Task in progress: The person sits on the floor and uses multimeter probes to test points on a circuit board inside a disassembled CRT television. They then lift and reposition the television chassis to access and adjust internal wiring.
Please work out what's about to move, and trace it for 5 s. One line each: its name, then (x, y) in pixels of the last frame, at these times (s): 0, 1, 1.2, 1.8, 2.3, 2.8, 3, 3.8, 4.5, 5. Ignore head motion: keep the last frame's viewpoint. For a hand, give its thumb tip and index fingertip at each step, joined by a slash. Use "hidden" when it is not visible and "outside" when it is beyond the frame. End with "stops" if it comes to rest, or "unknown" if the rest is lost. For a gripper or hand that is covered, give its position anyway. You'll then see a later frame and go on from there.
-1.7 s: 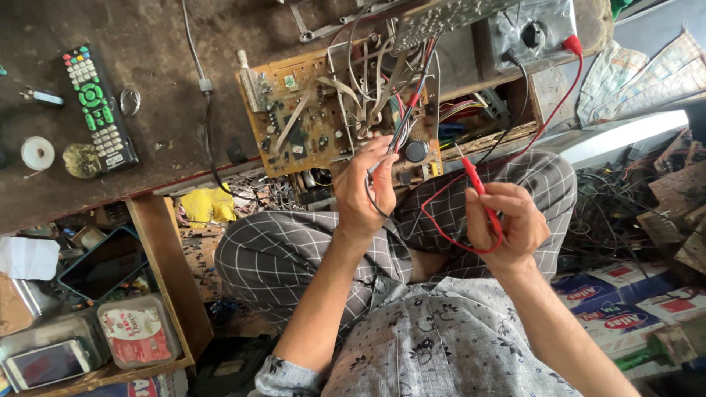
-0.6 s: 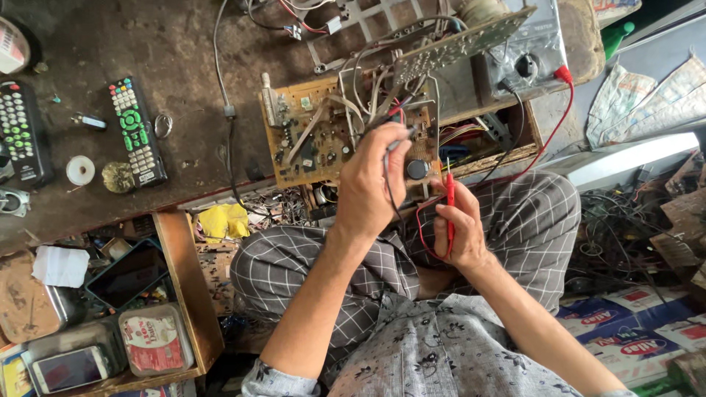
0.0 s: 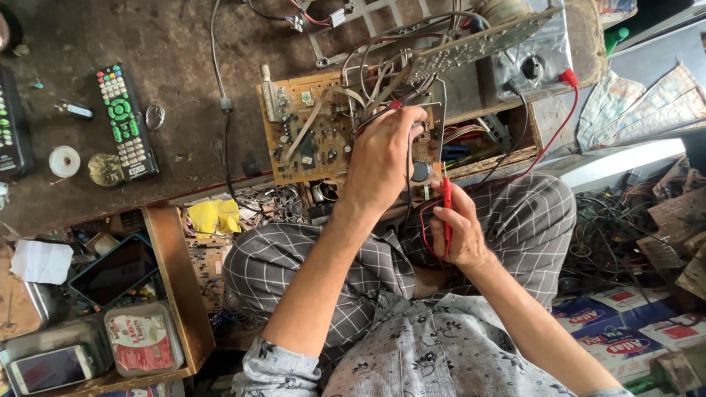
red multimeter probe: (447, 203) (452, 199) (473, 185) (443, 164) (444, 165) (444, 164) (443, 163) (435, 165) stops
right hand: (438, 212)/(441, 206) (446, 211)/(448, 202) (465, 207)/(480, 186) (442, 170)/(444, 155) (441, 172)/(444, 155) (442, 171)/(443, 153) (440, 171)/(440, 153) (431, 171)/(433, 152) stops

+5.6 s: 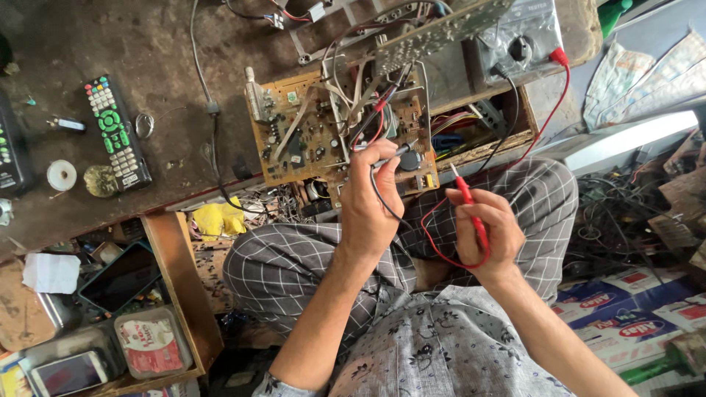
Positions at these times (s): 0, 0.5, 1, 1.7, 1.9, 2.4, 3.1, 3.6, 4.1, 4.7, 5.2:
red multimeter probe: (469, 202) (437, 204) (435, 197) (436, 185) (437, 183) (440, 179) (440, 179) (472, 202) (443, 198) (444, 194) (447, 187)
black multimeter probe: (390, 157) (395, 163) (398, 153) (403, 153) (410, 155) (411, 156) (407, 153) (388, 152) (397, 153) stops
left hand: (394, 159)/(386, 152) (397, 163)/(393, 153) (401, 155)/(397, 145) (408, 155)/(401, 148) (412, 160)/(407, 152) (414, 161)/(410, 153) (411, 158)/(405, 154) (389, 157)/(379, 142) (401, 157)/(396, 130) (401, 151)/(396, 133) (400, 153)/(394, 138)
right hand: (462, 203)/(469, 204) (430, 209)/(438, 201) (425, 204)/(432, 193) (427, 188)/(433, 175) (430, 189)/(437, 177) (434, 184)/(439, 171) (436, 182)/(443, 174) (463, 197)/(473, 195) (436, 197)/(442, 190) (439, 193)/(440, 185) (439, 186)/(439, 177)

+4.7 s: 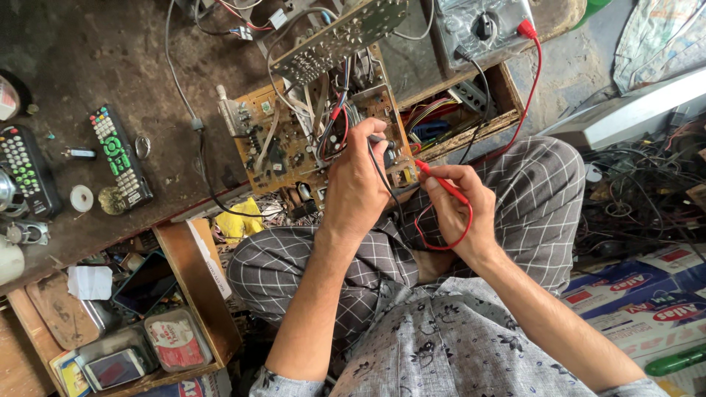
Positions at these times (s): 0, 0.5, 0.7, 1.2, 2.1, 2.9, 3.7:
red multimeter probe: (439, 180) (441, 173) (461, 165) outside (453, 215) (649, 274) (522, 198)
black multimeter probe: (377, 138) (380, 140) (387, 149) hidden hidden hidden hidden
plastic-wrapped multimeter: (482, 22) (482, 22) (482, 22) outside (427, 270) (499, 312) (400, 174)
left hand: (385, 142)/(376, 125) (385, 143)/(377, 129) (394, 144)/(387, 128) (461, 212)/(465, 203) (420, 279)/(422, 218) (421, 271)/(463, 222) (390, 226)/(367, 161)
right hand: (433, 180)/(434, 171) (433, 173)/(433, 163) (452, 172)/(449, 161) (437, 8)/outside (472, 299)/(432, 226) (460, 207)/(457, 155) (529, 238)/(532, 214)

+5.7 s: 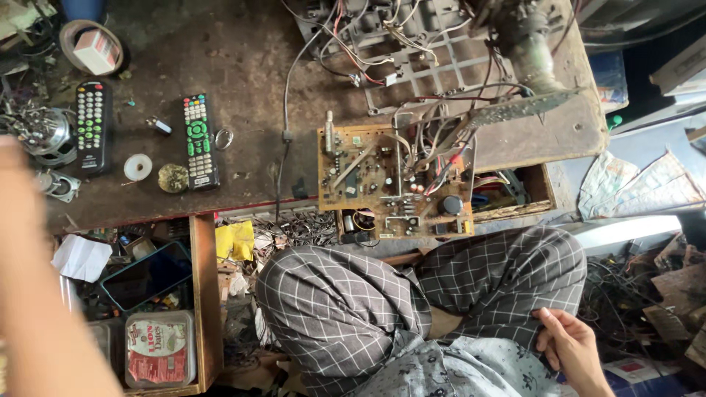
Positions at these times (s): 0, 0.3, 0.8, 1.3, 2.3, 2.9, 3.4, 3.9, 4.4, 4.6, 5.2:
brown TV circuit board: (397, 179) (397, 179) (392, 176) (368, 187) (400, 211) (414, 201) (436, 222) (447, 181) (459, 177) (498, 164) (463, 144)
black cable with small plug: (356, 78) (356, 78) (356, 78) (356, 78) (356, 78) (356, 78) (356, 78) (356, 78) (356, 78) (356, 78) (337, 84)
right hand: (547, 313)/(534, 317) (539, 310)/(526, 316) (522, 305)/(509, 315) (501, 247)/(493, 245) (475, 204)/(468, 187) (489, 177)/(489, 165) (527, 164)/(537, 143) (468, 238)/(457, 196) (472, 218)/(468, 205) (514, 211)/(514, 203) (483, 195)/(480, 183)

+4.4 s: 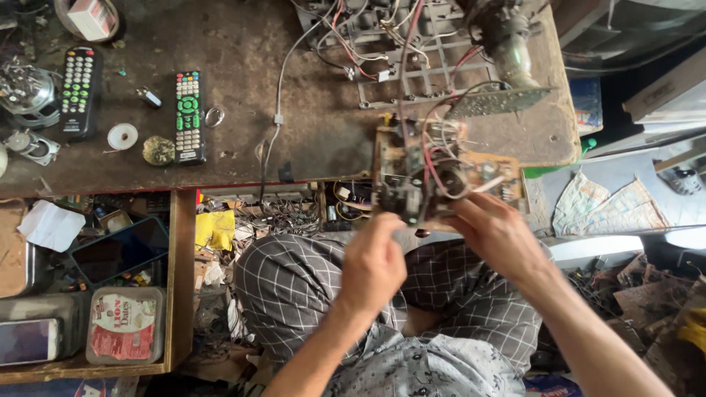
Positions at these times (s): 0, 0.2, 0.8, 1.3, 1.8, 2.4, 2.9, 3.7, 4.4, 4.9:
brown TV circuit board: (443, 176) (479, 168) (447, 143) (433, 138) stops
black cable with small plug: (350, 72) (350, 72) (334, 80) (344, 85) (346, 85) (359, 93) (363, 98) hidden hidden hidden
left hand: (387, 231)/(397, 218) (339, 184)/(339, 173) (337, 59)/(336, 71) (343, 74)/(337, 75) (342, 90)/(344, 85) (359, 98)/(355, 97) (360, 99)/(354, 104) (371, 80)/(378, 77) (407, 67)/(400, 79) (411, 71)/(403, 78)
right hand: (453, 220)/(450, 207) (493, 216)/(494, 209) (465, 200)/(463, 188) (465, 206)/(465, 188) (527, 280)/(526, 271) (528, 271)/(525, 266) (527, 270)/(524, 267) (520, 266)/(517, 267) (526, 265)/(524, 265) (527, 267)/(525, 268)

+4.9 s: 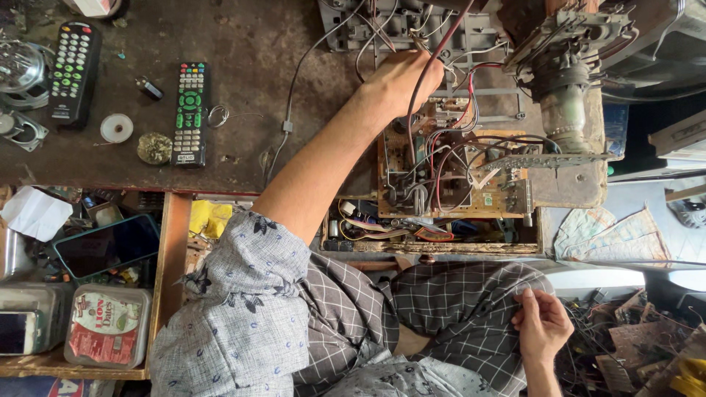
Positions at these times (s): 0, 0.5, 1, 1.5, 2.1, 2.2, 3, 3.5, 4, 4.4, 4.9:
white connector with red and black wires: (421, 77) (421, 77) (421, 77) (421, 77) (421, 77) (425, 64) (438, 76) (449, 92) (446, 102) (449, 109) (449, 109)
left hand: (436, 75)/(426, 81) (426, 84)/(424, 83) (370, 114)/(363, 140) (368, 123)/(364, 157) (383, 123)/(386, 151) (385, 123)/(384, 152) (390, 123)/(384, 152) (386, 123)/(383, 152) (383, 125)/(377, 153) (384, 126)/(376, 154) (393, 121)/(385, 150)
right hand: (529, 291)/(527, 291) (527, 294)/(525, 295) (531, 295)/(528, 295) (568, 165)/(569, 157) (456, 94)/(454, 76) (447, 92)/(442, 70) (471, 83)/(467, 74) (474, 109)/(473, 99) (466, 115)/(464, 103) (458, 114)/(465, 75) (517, 100)/(518, 78)

